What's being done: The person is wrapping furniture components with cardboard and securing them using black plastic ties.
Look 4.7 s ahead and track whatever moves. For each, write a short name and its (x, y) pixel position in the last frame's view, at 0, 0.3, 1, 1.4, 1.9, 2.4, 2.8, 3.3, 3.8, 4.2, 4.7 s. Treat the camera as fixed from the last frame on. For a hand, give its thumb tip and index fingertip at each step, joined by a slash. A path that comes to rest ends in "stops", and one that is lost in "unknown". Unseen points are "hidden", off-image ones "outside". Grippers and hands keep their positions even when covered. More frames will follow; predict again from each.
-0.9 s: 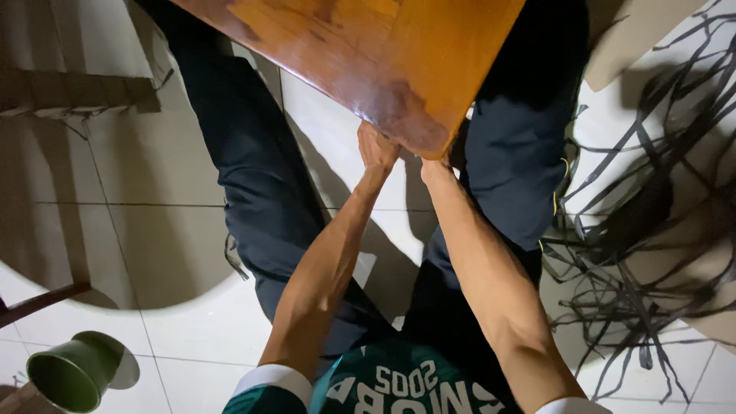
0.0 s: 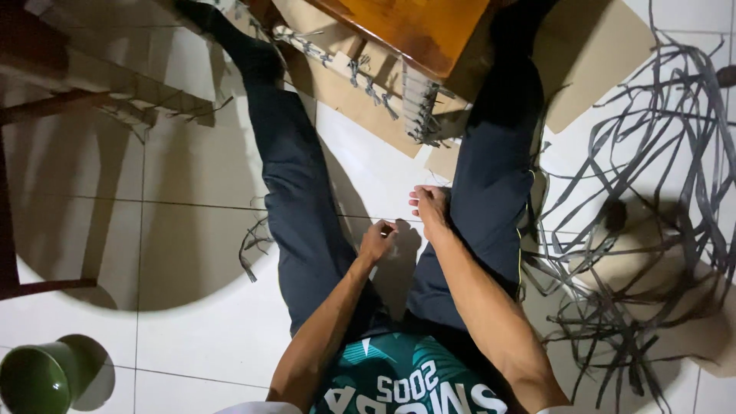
curled corrugated cardboard sheet: (658, 287) (658, 287) (658, 287) (658, 287) (658, 287) (658, 287) (658, 287) (658, 287) (626, 276) (546, 288) (550, 281)
bundle of black plastic ties: (644, 213) (644, 213) (644, 213) (644, 213) (644, 213) (644, 213) (644, 213) (644, 213) (728, 233) (677, 232) (670, 238)
left hand: (394, 230)/(393, 228) (388, 236)/(391, 234) (361, 256)/(370, 259) (375, 253)/(383, 254) (377, 249)/(380, 252) (376, 253)/(381, 251) (379, 255)/(384, 254) (380, 255)/(385, 253) (467, 250)/(466, 237) (573, 279)/(569, 236) (545, 267)/(583, 250)
right hand: (418, 187)/(416, 188) (415, 210)/(407, 209) (420, 244)/(416, 237) (478, 270)/(496, 243) (471, 239)/(513, 208) (496, 227)/(521, 207) (558, 255)/(596, 252) (619, 288)/(673, 300) outside (685, 314)/(700, 295) (661, 348)/(685, 321)

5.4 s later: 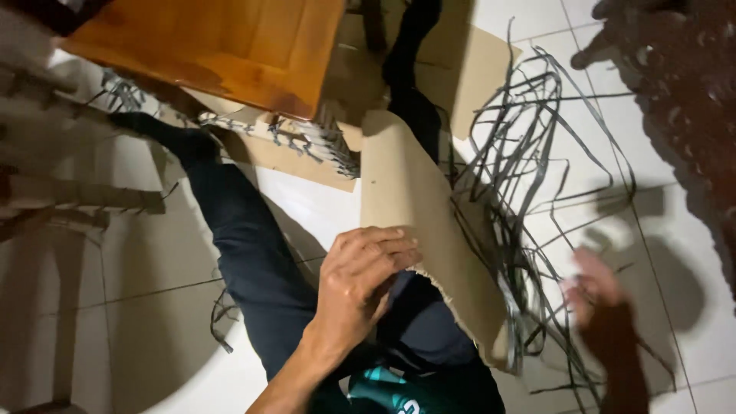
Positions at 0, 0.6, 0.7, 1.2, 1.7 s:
curled corrugated cardboard sheet: (428, 224) (411, 230) (411, 237) (423, 246) (432, 243)
left hand: (391, 277)/(414, 253) (327, 299)/(326, 277) (308, 289)/(320, 261) (345, 280)/(356, 271) (328, 284)/(333, 267)
right hand: (565, 286)/(575, 268) (462, 331)/(449, 282) (460, 327)/(444, 282) (447, 317)/(450, 288) (513, 301)/(497, 303)

